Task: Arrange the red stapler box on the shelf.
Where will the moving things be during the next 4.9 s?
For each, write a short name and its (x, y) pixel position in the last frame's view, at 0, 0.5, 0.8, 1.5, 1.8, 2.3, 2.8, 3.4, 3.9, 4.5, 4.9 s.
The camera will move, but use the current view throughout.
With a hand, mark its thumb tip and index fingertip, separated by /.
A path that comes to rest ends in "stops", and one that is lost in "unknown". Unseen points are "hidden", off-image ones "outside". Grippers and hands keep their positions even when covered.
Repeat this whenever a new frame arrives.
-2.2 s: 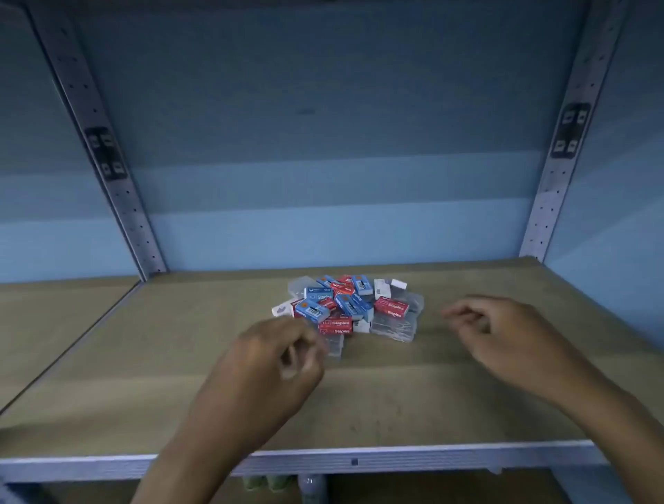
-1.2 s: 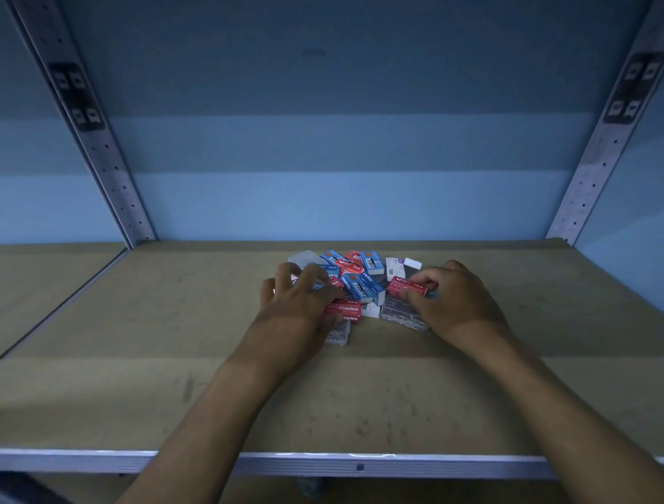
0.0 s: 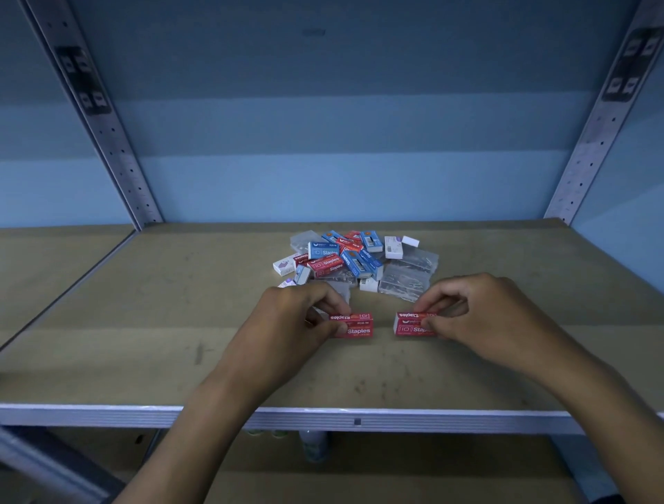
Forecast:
red staples box: (352, 326) (351, 342) (352, 341) (430, 357) (461, 367) (467, 372) stops
red staples box: (415, 324) (414, 334) (415, 335) (499, 353) (534, 375) (534, 378) (539, 378) stops
left hand: (342, 325)/(346, 318) (352, 326)/(350, 315) (359, 341)/(362, 329) (444, 361)/(450, 349) (478, 372)/(483, 361) (484, 376)/(491, 365) (475, 354)/(459, 332) (394, 310)/(390, 287) (362, 280)/(345, 245) (363, 272)/(341, 250) (363, 271)/(334, 249)
right hand: (424, 321)/(415, 313) (420, 313)/(415, 309) (413, 330)/(406, 325) (498, 348)/(495, 344) (541, 371)/(532, 365) (539, 374)/(532, 368) (525, 358)/(515, 333) (438, 300)/(434, 286) (384, 270)/(388, 250) (377, 261)/(381, 262) (393, 255)/(392, 254)

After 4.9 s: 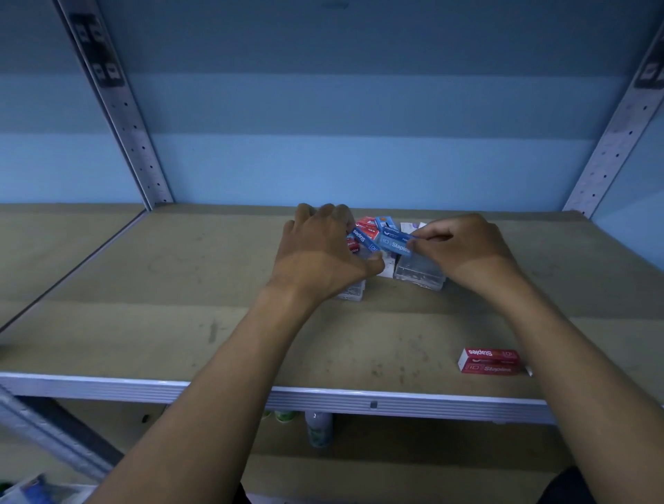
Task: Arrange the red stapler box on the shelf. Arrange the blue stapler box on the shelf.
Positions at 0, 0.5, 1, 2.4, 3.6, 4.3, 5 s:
blue staples box: (364, 241) (362, 293) (369, 309) (410, 304) (637, 361) stops
blue staples box: (395, 241) (423, 298) (428, 315) (474, 309) outside stops
left hand: (383, 254)/(352, 231) (381, 299)/(340, 285) (389, 312)/(347, 286) (414, 308)/(411, 295) (655, 365)/(645, 347) (598, 317)/(577, 299) (408, 291)/(403, 267)
right hand: (412, 239)/(410, 239) (438, 293)/(434, 288) (443, 317)/(437, 308) (476, 304)/(465, 297) outside outside/(645, 313) (455, 288)/(436, 254)

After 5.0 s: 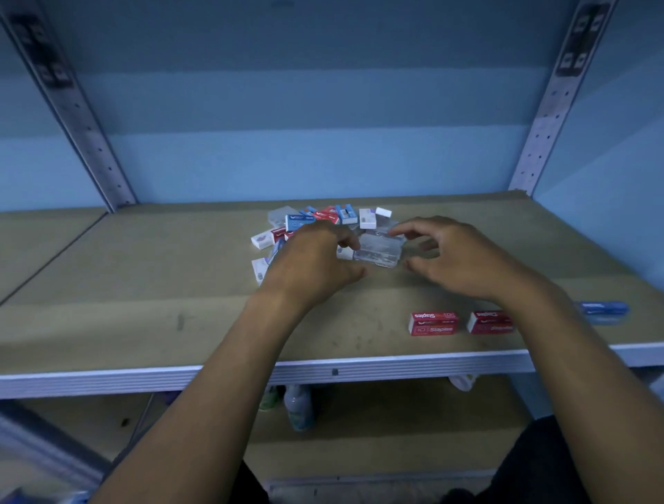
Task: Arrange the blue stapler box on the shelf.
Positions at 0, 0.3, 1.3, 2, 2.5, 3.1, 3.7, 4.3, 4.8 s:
clear paperclip box: (316, 265) (316, 265) (318, 272) (318, 266) (316, 275) (314, 272) (245, 290) (144, 319) (121, 332)
clear paperclip box: (379, 249) (379, 249) (380, 260) (385, 264) (387, 269) (388, 268) (339, 282) (238, 307) (217, 319)
left hand: (363, 269)/(357, 247) (338, 279)/(336, 242) (327, 289)/(331, 249) (330, 262)/(336, 258) (327, 251)/(337, 251) (320, 262)/(328, 246) (253, 279)/(269, 264) (154, 305)/(176, 285) (137, 318)/(159, 298)
right hand: (404, 263)/(387, 233) (374, 260)/(358, 231) (378, 275)/(357, 257) (387, 248)/(363, 245) (389, 245)/(365, 246) (380, 264)/(365, 244) (335, 277)/(318, 259) (227, 306)/(213, 280) (203, 322)/(189, 291)

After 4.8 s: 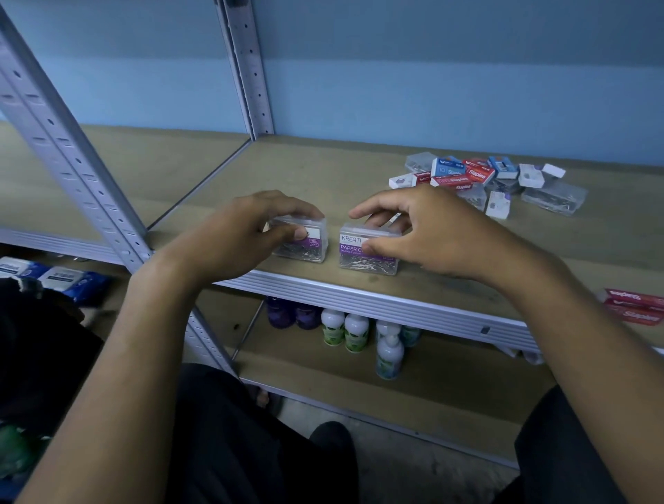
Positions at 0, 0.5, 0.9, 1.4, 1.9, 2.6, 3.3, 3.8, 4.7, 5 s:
clear paperclip box: (299, 238) (315, 236) stops
clear paperclip box: (369, 248) (382, 258) stops
white and purple staples box: (408, 208) (408, 208) (408, 208) (403, 218) (399, 225) (445, 211) (456, 230) (448, 234) (456, 227) (447, 232)
white and purple staples box: (498, 205) (498, 205) (498, 205) (498, 205) (497, 209) (491, 231) (503, 234) (505, 236) (508, 237) (513, 238)
left hand: (301, 230)/(320, 217) (323, 208)/(328, 180) (404, 203)/(405, 183) (430, 214)/(429, 184) (420, 220)/(424, 186) (456, 212)/(454, 206) (474, 246)/(462, 223) (453, 229)/(459, 222) (461, 218)/(466, 219) (457, 213)/(466, 218)
right hand: (362, 247)/(349, 215) (364, 234)/(360, 211) (431, 226)/(423, 210) (491, 225)/(488, 185) (482, 222)/(474, 199) (501, 238)/(487, 222) (518, 219)/(504, 229) (530, 214)/(504, 227) (520, 235)/(507, 225) (509, 250)/(503, 226)

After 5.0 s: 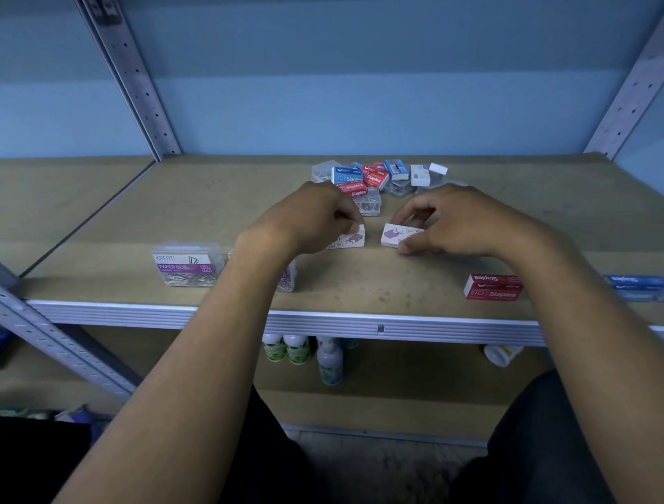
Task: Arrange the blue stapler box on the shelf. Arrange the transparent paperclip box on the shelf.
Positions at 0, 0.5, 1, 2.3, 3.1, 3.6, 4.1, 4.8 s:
white and purple staples box: (348, 237) (346, 236) (348, 236) (350, 273) stops
white and purple staples box: (403, 236) (402, 236) (397, 238) (409, 272) (411, 279) stops
left hand: (350, 219)/(361, 223) (331, 202)/(350, 205) (348, 233)/(357, 224) (356, 274)/(365, 262) (363, 278)/(368, 263) (356, 229)/(355, 206) (347, 180)/(346, 166) (351, 190)/(354, 182)
right hand: (399, 249)/(392, 226) (409, 224)/(399, 231) (411, 220)/(387, 232) (397, 276)/(392, 268) (392, 280)/(392, 273) (399, 244)/(396, 239) (399, 196)/(383, 145) (380, 197)/(353, 168)

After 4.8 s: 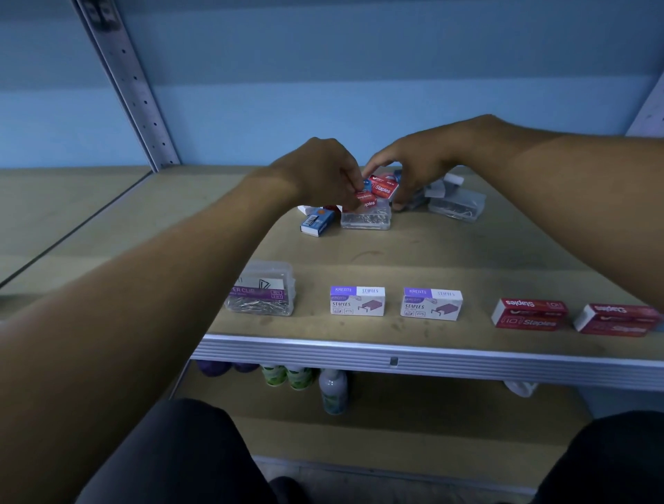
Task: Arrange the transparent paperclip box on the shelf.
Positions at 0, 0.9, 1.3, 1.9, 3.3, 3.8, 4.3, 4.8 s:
red staples box: (361, 198) (359, 205) (362, 232) (359, 244) (497, 267) (513, 281) stops
red staples box: (384, 188) (412, 196) (431, 236) (433, 245) (573, 266) (587, 283) stops
left hand: (358, 201)/(362, 192) (357, 220)/(359, 189) (357, 246)/(367, 215) (356, 256)/(367, 222) (506, 253)/(508, 246) (530, 274)/(528, 264) (529, 256)/(508, 250) (395, 247)/(396, 212)
right hand: (389, 209)/(360, 179) (420, 219)/(391, 178) (422, 244)/(414, 233) (435, 246)/(402, 239) (569, 263)/(546, 254) (583, 281)/(562, 274) (567, 258)/(555, 259) (507, 237)/(482, 214)

